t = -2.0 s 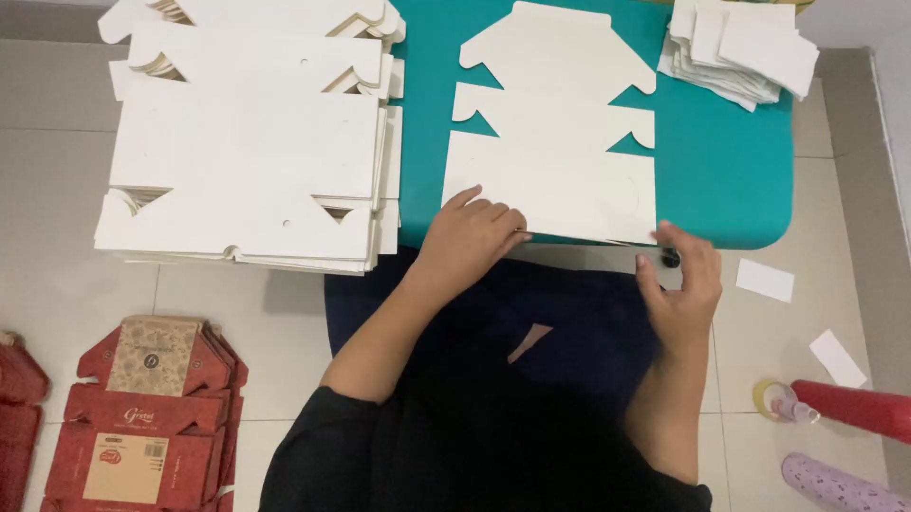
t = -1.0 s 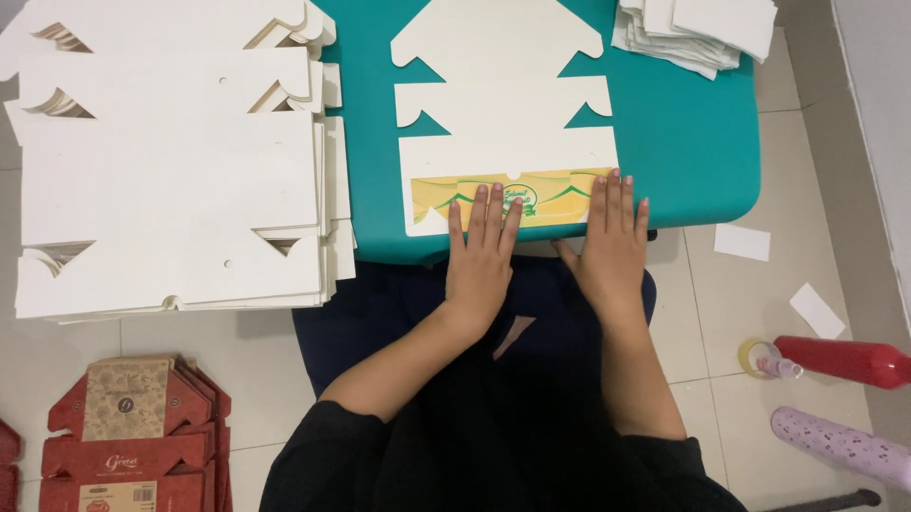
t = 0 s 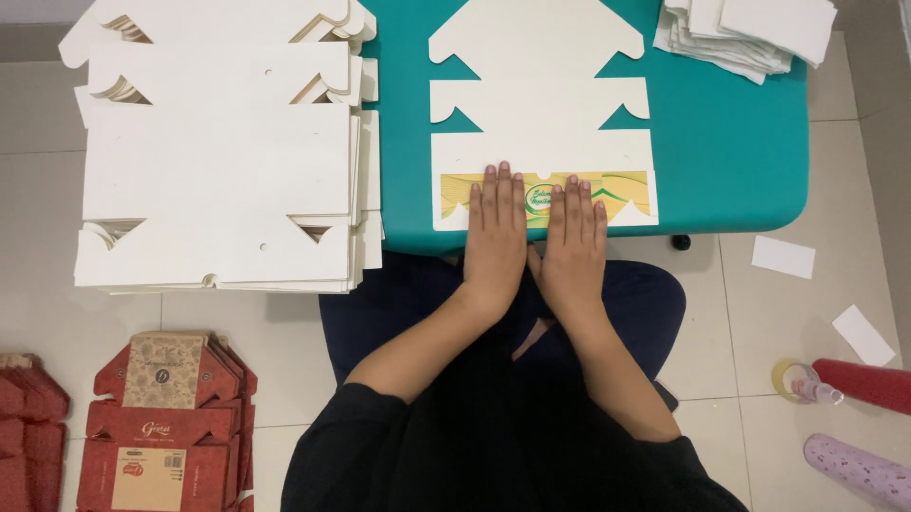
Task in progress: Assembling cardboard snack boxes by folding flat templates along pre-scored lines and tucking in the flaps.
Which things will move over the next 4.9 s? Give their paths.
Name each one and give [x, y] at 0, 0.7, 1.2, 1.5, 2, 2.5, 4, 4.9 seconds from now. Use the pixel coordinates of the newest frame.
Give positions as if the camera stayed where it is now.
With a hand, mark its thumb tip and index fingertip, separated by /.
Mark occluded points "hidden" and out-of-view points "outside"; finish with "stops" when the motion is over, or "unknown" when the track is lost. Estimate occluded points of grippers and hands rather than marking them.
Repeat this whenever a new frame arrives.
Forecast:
white die-cut snack box template with yellow-green printed side: [541, 121] [541, 125] [541, 131] [539, 160] [541, 140] [540, 132] [545, 133] [574, 159]
left hand: [525, 234]/[517, 175] [518, 225]/[540, 179] [510, 239]/[539, 195] [519, 270]/[539, 234] [548, 275]/[549, 214] [556, 256]/[549, 198] [523, 252]/[498, 198] [504, 222]/[456, 155]
right hand: [532, 240]/[555, 187] [540, 239]/[554, 188] [564, 254]/[555, 203] [579, 269]/[564, 243] [573, 129]/[563, 113] [604, 209]/[597, 205] [582, 203]/[577, 204] [634, 223]/[677, 201]

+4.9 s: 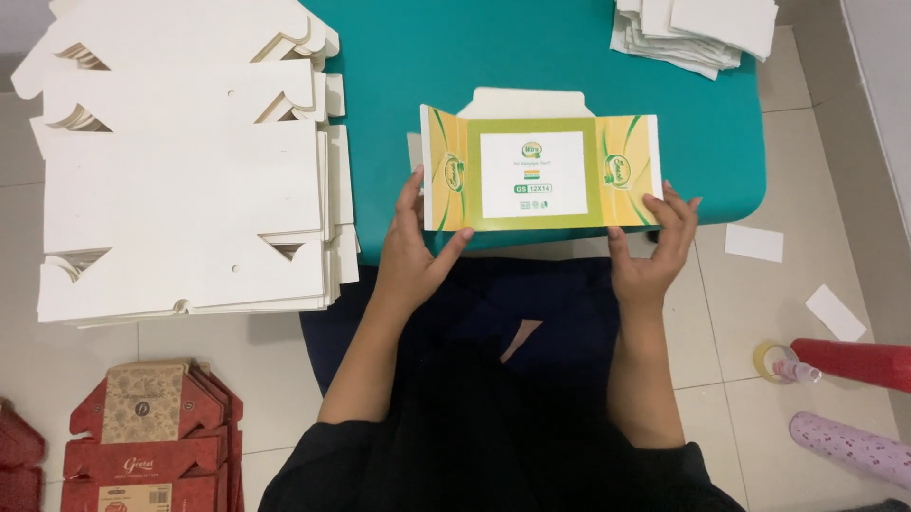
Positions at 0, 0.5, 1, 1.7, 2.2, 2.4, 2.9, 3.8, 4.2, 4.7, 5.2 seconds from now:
white die-cut snack box template with yellow-green printed side: [537, 165] [546, 126] [538, 132] [536, 134] [529, 131] [530, 133] [533, 133] [672, 114] [576, 150] [553, 141] [549, 145]
left hand: [473, 232]/[418, 169] [483, 147]/[430, 85] [519, 278]/[515, 222] [520, 266]/[510, 218] [485, 268]/[462, 216] [486, 259]/[464, 217] [483, 273]/[463, 217] [489, 289]/[470, 222] [429, 241]/[417, 198] [430, 224]/[434, 208] [429, 211]/[429, 200]
right hand: [602, 223]/[642, 199] [561, 217]/[575, 193] [516, 224]/[515, 207] [526, 228]/[521, 214] [559, 221]/[551, 212] [483, 229]/[477, 215] [562, 227]/[553, 217] [758, 202]/[782, 186] [542, 235]/[517, 224] [487, 267]/[485, 222] [443, 255]/[449, 204]

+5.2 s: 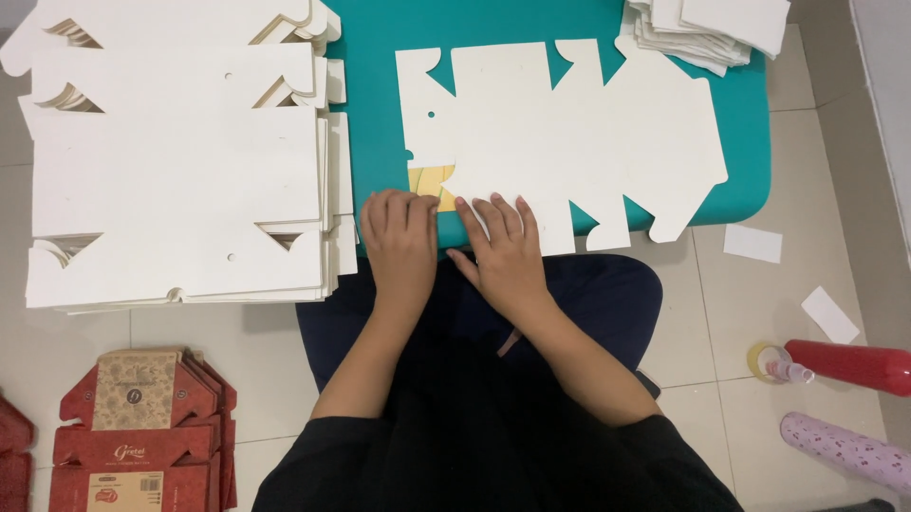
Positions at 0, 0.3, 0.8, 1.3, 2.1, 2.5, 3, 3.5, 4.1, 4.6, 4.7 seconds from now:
white die-cut snack box template with yellow-green printed side: [558, 142] [560, 145] [559, 147] [561, 146] [559, 140] [564, 142] [556, 140] [557, 138] [541, 148] stops
left hand: [435, 206]/[435, 195] [456, 236]/[447, 207] [465, 247]/[443, 213] [454, 249]/[459, 208] [462, 247]/[473, 208] [459, 243]/[473, 210] [483, 241]/[469, 209] [484, 243]/[468, 206] [545, 288]/[546, 225] [552, 268]/[550, 213] [553, 270]/[548, 213]
right hand: [448, 250]/[456, 198] [457, 246]/[461, 203] [465, 245]/[459, 207] [518, 262]/[505, 223] [526, 193]/[532, 176] [513, 225]/[507, 204] [502, 227]/[510, 207] [594, 254]/[597, 197] [584, 246]/[582, 219] [582, 211]/[580, 207] [573, 217]/[574, 208]

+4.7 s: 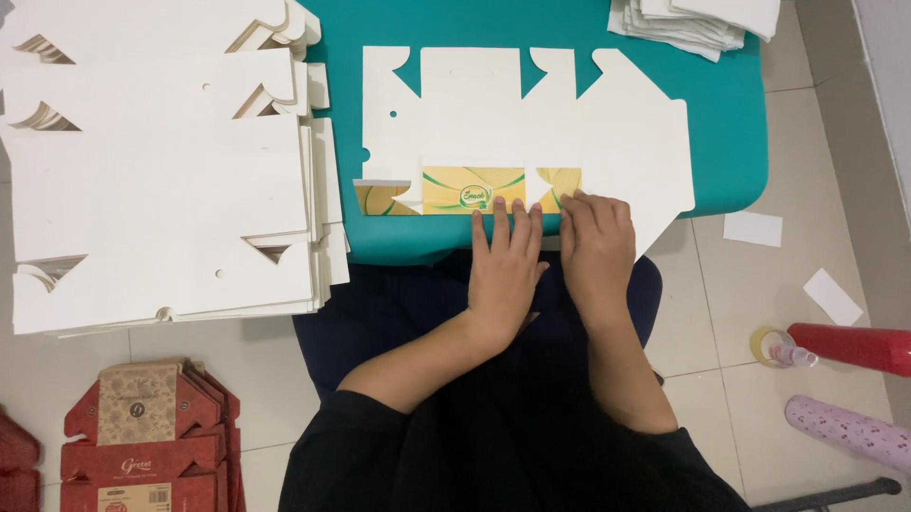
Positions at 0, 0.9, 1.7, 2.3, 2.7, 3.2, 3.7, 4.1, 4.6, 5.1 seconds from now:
left hand: [544, 265]/[537, 208] [542, 267]/[546, 208] [545, 263]/[546, 208] [544, 264]/[544, 207] [544, 265]/[546, 208] [543, 265]/[546, 209] [542, 268]/[546, 209] [543, 267]/[546, 208] [545, 269]/[546, 210] [558, 268]/[571, 219]
right hand: [562, 210]/[562, 202] [549, 235]/[559, 208] [614, 210]/[660, 226] [592, 214]/[593, 204] [635, 215]/[631, 203] [638, 216]/[629, 205] [652, 195]/[661, 172] [648, 181]/[654, 148] [654, 156]/[657, 125] [669, 227]/[659, 205]

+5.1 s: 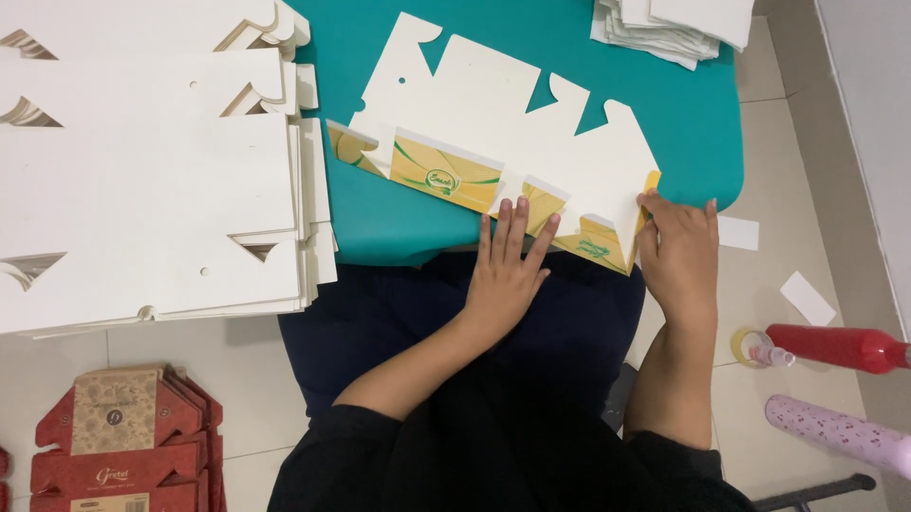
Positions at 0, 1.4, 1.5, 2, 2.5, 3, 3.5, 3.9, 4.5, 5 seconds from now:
white die-cut snack box template with yellow-green printed side: [501, 154] [568, 191] [558, 177] [536, 169] [545, 168] [548, 171] [550, 170] [548, 169] [549, 162] [554, 159]
left hand: [546, 266]/[557, 217] [455, 200]/[442, 157] [415, 194]/[402, 153] [420, 223]/[393, 181] [463, 252]/[419, 194] [469, 257]/[445, 193] [497, 262]/[494, 193] [503, 269]/[514, 199] [503, 252]/[511, 190] [505, 254]/[515, 188]
right hand: [652, 224]/[642, 203] [515, 288]/[497, 272] [493, 259]/[475, 240] [453, 204]/[463, 158] [436, 216]/[424, 195] [480, 254]/[488, 215] [521, 261]/[501, 217] [523, 205]/[554, 167] [512, 229]/[523, 196] [465, 308]/[465, 305]

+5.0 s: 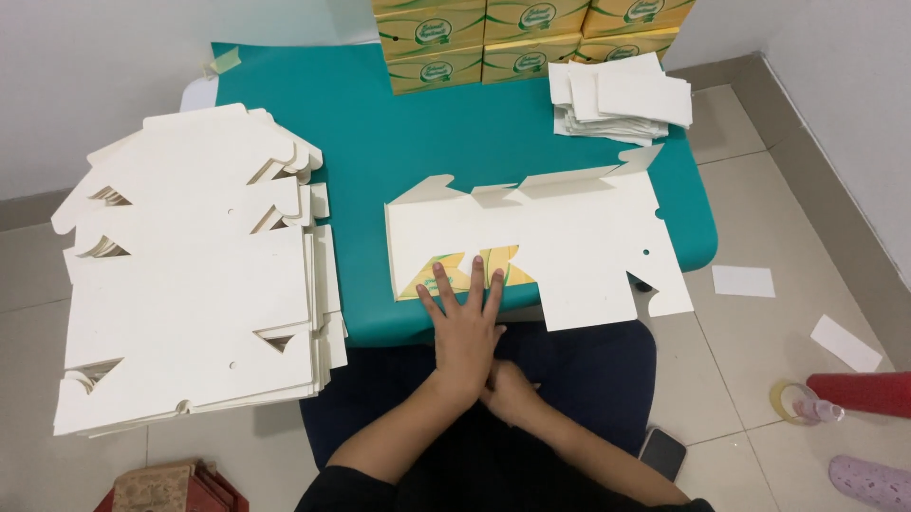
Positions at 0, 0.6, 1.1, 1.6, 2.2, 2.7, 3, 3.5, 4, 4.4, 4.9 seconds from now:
white die-cut snack box template with yellow-green printed side: [530, 239] [524, 237] [521, 234] [527, 218] [469, 218] [476, 239] [479, 240] [479, 230] stops
left hand: [501, 328]/[498, 269] [502, 319]/[498, 265] [503, 320]/[494, 263] [526, 329]/[506, 274] [517, 321]/[505, 261] [509, 330]/[500, 276] [521, 324]/[513, 270] [514, 315]/[507, 259] [551, 290]/[556, 248] [554, 298]/[569, 251] [555, 306]/[571, 254]
right hand: [471, 384]/[472, 381] [464, 394]/[469, 392] [463, 402]/[475, 398] [557, 302]/[569, 274] [501, 284]/[512, 255] [496, 293]/[500, 256] [544, 275]/[545, 247] [524, 293]/[543, 256] [556, 301]/[557, 257] [605, 292]/[601, 265] [603, 254]/[624, 237]

